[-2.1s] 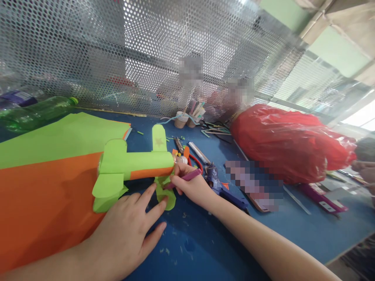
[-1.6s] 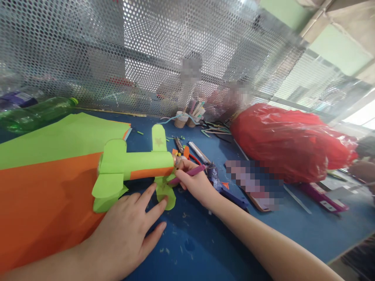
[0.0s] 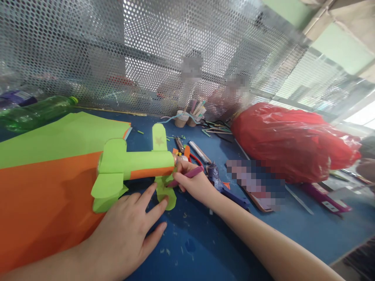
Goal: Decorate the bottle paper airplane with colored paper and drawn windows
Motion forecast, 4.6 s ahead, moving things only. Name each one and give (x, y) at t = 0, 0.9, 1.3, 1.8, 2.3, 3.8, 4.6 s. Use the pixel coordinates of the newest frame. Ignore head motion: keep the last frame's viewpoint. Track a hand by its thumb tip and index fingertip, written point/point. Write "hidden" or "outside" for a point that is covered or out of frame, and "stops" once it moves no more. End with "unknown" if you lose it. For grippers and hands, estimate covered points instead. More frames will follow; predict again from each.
purple marker: (186, 176) (187, 175) (186, 176) (186, 175) (187, 176) (186, 175) (221, 159)
left hand: (160, 217)/(164, 202) (160, 218)/(164, 203) (161, 217)/(164, 202) (161, 217)/(164, 202) (160, 217)/(164, 202) (160, 218)/(163, 203) (160, 218)/(167, 193)
right hand: (173, 177)/(179, 177) (176, 177)/(181, 176) (174, 178)/(179, 178) (174, 178)/(179, 178) (175, 178)/(180, 177) (174, 178)/(180, 178) (207, 145)/(210, 157)

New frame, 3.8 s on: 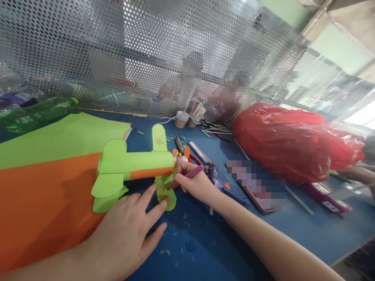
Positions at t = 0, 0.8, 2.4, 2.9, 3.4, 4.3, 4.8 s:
green and orange paper-covered bottle airplane: (142, 165) (142, 162) (142, 157) (153, 156) stops
purple marker: (186, 176) (220, 159) (185, 161) (197, 157) (207, 154) (177, 164) (174, 163)
left hand: (160, 218)/(164, 203) (160, 218)/(167, 193) unknown
right hand: (174, 178)/(180, 178) (207, 145)/(210, 157) (178, 168)/(174, 160) (190, 161)/(187, 154) (191, 143)/(185, 147) (168, 155)/(178, 163) (165, 156)/(174, 163)

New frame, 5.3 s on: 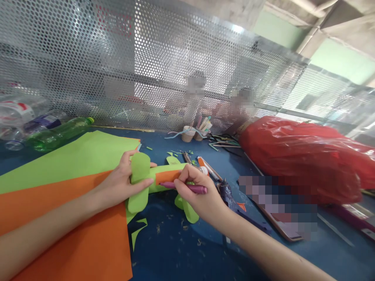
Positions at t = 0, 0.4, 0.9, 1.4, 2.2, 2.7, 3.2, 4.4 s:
purple marker: (184, 187) (190, 184) (187, 183) (207, 172) (198, 182) (236, 153) (237, 205) (192, 216)
left hand: (152, 179)/(154, 165) (152, 178)/(154, 165) (152, 178)/(154, 165) (152, 177)/(153, 162) (152, 177)/(154, 164) (114, 145)/(122, 133) (192, 237)/(185, 202) (171, 232)/(179, 196)
right hand: (175, 181)/(186, 188) (179, 177)/(192, 183) (177, 174)/(188, 181) (197, 162)/(202, 172) (185, 171)/(195, 180) (225, 150)/(224, 156) (219, 165)/(222, 188) (181, 214)/(190, 219)

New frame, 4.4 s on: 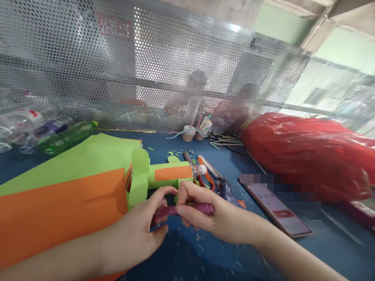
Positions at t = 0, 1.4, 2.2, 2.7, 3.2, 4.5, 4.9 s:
purple marker: (186, 209) (210, 161) stops
gray marker: hidden hidden (210, 137) (193, 196) (192, 202) (189, 183) (186, 182)
left hand: (170, 227)/(179, 194) (185, 245)/(185, 242) (187, 243)/(186, 241) (178, 204)/(180, 212) (177, 211)/(184, 216) (136, 159)/(145, 159) (136, 162)/(139, 155)
right hand: (177, 208)/(186, 213) (205, 166)/(209, 166) (212, 143)/(208, 143) (180, 205)/(186, 195) (170, 198)/(183, 199) (180, 173)/(186, 182) (176, 175)/(183, 182)

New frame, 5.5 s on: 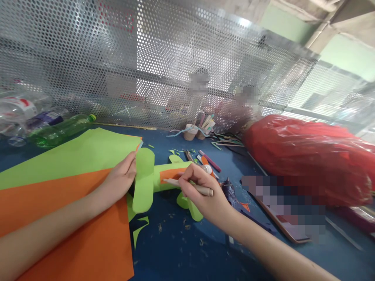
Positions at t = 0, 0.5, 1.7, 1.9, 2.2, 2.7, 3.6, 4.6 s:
gray marker: (189, 187) (197, 185) (208, 180) (203, 182) (201, 180) (198, 182) (204, 183) (212, 173)
right hand: (179, 180)/(187, 188) (185, 177)/(194, 184) (196, 169)/(205, 177) (189, 173)/(196, 180) (188, 173)/(197, 179) (185, 175)/(195, 181) (192, 175)/(201, 181) (202, 160)/(207, 170)

